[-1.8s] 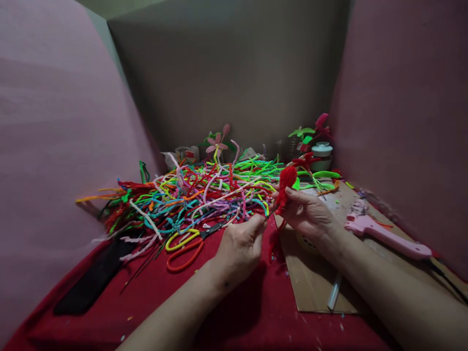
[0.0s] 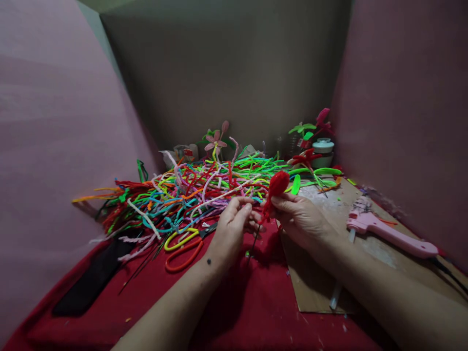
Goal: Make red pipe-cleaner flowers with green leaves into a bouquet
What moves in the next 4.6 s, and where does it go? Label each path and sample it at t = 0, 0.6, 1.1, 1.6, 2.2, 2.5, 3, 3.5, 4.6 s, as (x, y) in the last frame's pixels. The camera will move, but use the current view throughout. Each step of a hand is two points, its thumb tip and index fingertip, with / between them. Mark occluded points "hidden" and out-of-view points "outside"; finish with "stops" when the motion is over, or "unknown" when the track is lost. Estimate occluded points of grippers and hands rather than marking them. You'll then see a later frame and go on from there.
red pipe-cleaner flower bud on a wire stem: (276, 189) (276, 193) (273, 191) (274, 193) (281, 188) (282, 188) (258, 184) (261, 184) (239, 181)
yellowish tape roll with white core: hidden hidden hidden (344, 231) (344, 231) (344, 231) (344, 231) (312, 234) (269, 212)
left hand: (257, 208)/(258, 208) (264, 215)/(272, 203) (263, 211)/(271, 206) (266, 211)/(267, 219) (273, 203)/(275, 210) (274, 205)/(278, 207) (259, 194)/(255, 203) (262, 195)/(257, 202) (243, 190)/(249, 196)
right hand: (271, 200)/(271, 199) (269, 204)/(270, 200) (268, 203)/(266, 198) (272, 207)/(270, 205) (277, 195)/(274, 197) (275, 195)/(275, 197) (289, 191)/(285, 193) (311, 243)/(291, 214) (279, 211)/(262, 189)

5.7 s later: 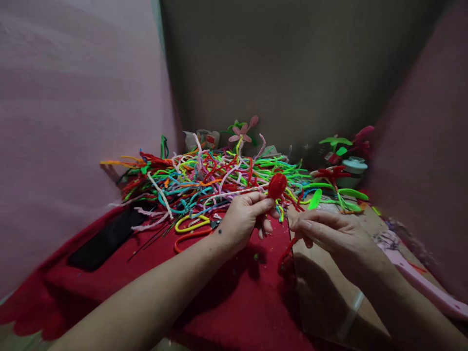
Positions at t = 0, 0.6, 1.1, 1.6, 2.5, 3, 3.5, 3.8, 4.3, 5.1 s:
red pipe-cleaner flower bud on a wire stem: (276, 190) (292, 205) (293, 208) (303, 210) (301, 210) (305, 209) (300, 208) (296, 209) (300, 208) (305, 212)
yellowish tape roll with white core: (298, 228) (300, 236) (301, 243) (305, 245) (301, 243) (305, 241) (303, 241) (302, 243) (303, 242) (310, 246)
left hand: (278, 202)/(276, 210) (293, 218)/(287, 229) (287, 214)/(283, 227) (296, 219)/(288, 240) (287, 224)/(291, 223) (297, 221)/(290, 223) (293, 221)/(292, 229) (290, 223)/(291, 231) (293, 229)/(291, 232) (295, 227)/(295, 243)
right hand: (299, 224)/(298, 236) (291, 219)/(292, 233) (287, 222)/(280, 213) (295, 223)/(287, 212) (293, 220)/(288, 214) (298, 222)/(289, 215) (296, 220)/(289, 214) (294, 224)/(286, 217) (295, 220)/(290, 209) (304, 226)/(287, 211)

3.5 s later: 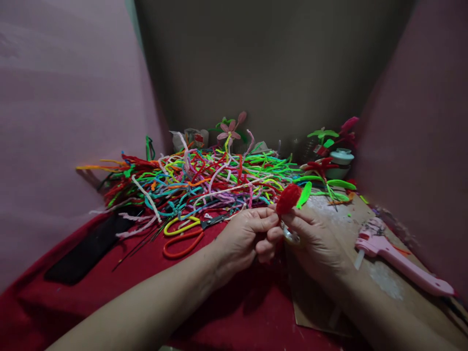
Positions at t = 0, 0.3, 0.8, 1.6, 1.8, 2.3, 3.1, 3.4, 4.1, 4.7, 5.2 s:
yellowish tape roll with white core: (291, 235) (290, 237) (292, 237) (297, 240) (296, 237) (295, 235) (293, 235) (294, 235) (293, 232) (293, 234) (295, 245)
left hand: (281, 216)/(280, 224) (278, 218)/(279, 227) (282, 224)/(280, 227) (283, 222)/(282, 238) (284, 216)/(283, 234) (280, 219)/(280, 230) (287, 228)/(280, 234) (286, 217)/(286, 233) (290, 234)/(279, 233) (284, 215)/(281, 231) (275, 207)/(279, 206)
right hand: (283, 214)/(276, 209) (282, 219)/(274, 212) (283, 215)/(278, 204) (290, 220)/(274, 207) (288, 216)/(280, 206) (286, 215)/(282, 207) (282, 215)/(278, 206) (288, 213)/(278, 211) (285, 214)/(282, 205) (284, 218)/(280, 209) (290, 226)/(281, 225)

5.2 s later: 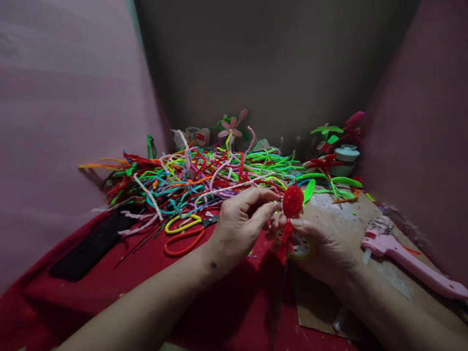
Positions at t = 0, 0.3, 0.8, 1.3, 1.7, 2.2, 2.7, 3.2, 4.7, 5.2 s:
red pipe-cleaner flower bud on a wire stem: (292, 208) (283, 213) (278, 216) (289, 212) (297, 207) (292, 211) (285, 214) (282, 218) (280, 217) (287, 214)
yellowish tape roll with white core: (297, 244) (292, 250) (291, 254) (298, 246) (302, 241) (299, 246) (297, 249) (293, 249) (291, 250) (297, 248)
left hand: (276, 204)/(280, 203) (273, 207)/(278, 208) (266, 208)/(269, 209) (227, 178)/(227, 182) (242, 173)/(233, 188) (268, 196)/(272, 198) (277, 206)/(278, 204) (259, 195)/(259, 200) (268, 212)/(270, 212) (253, 182)/(249, 200)
right hand: (292, 223)/(283, 222) (282, 230)/(278, 226) (282, 234)/(284, 237) (295, 228)/(287, 227) (301, 222)/(294, 224) (295, 227)/(287, 227) (287, 232)/(282, 232) (285, 236)/(281, 237) (283, 236)/(280, 237) (292, 230)/(288, 233)

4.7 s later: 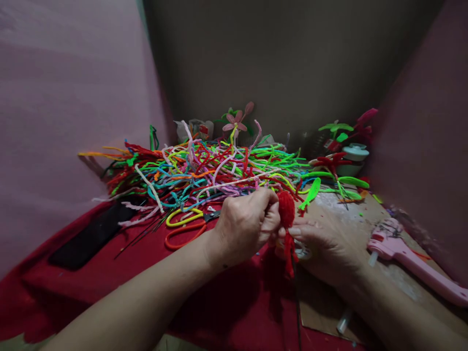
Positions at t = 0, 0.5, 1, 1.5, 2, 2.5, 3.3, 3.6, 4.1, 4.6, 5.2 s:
red pipe-cleaner flower bud on a wire stem: (287, 214) (296, 211) (291, 214) (287, 217) (296, 213) (289, 216) (287, 220) (291, 217) (291, 215) (286, 219) (291, 215)
left hand: (275, 209)/(277, 208) (261, 176)/(255, 195) (280, 205)/(284, 207) (273, 209)/(274, 213) (260, 183)/(263, 198) (282, 205)/(284, 205) (274, 206)/(275, 210) (262, 182)/(260, 187) (280, 203)/(282, 199) (275, 206)/(280, 210) (254, 180)/(254, 186)
right hand: (290, 234)/(286, 235) (300, 229)/(296, 232) (291, 231)/(291, 234) (290, 236)/(287, 240) (303, 232)/(298, 236) (293, 236)/(285, 240) (291, 240)/(285, 244) (296, 237)/(291, 242) (296, 235)/(286, 238) (288, 239)/(292, 243) (298, 233)/(294, 236)

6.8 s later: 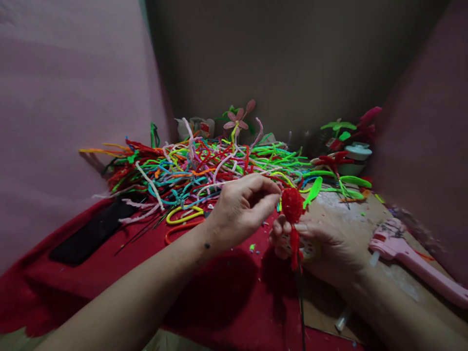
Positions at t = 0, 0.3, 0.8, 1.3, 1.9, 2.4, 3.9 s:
red pipe-cleaner flower bud on a wire stem: (292, 211) (291, 212) (293, 211) (292, 210) (299, 200) (307, 201) (315, 195)
yellowish tape roll with white core: (305, 248) (302, 248) (305, 248) (305, 247) (303, 237) (301, 234) (310, 233)
left hand: (277, 197)/(278, 200) (281, 210)/(286, 215) (259, 184)/(258, 199) (287, 211)/(287, 215) (268, 197)/(272, 195) (284, 225)/(283, 226) (300, 215)/(302, 230)
right hand: (295, 228)/(289, 228) (293, 230)/(289, 231) (299, 229)/(290, 229) (295, 229)/(285, 229) (295, 216)/(287, 214) (294, 214)/(291, 212) (301, 206)/(288, 208)

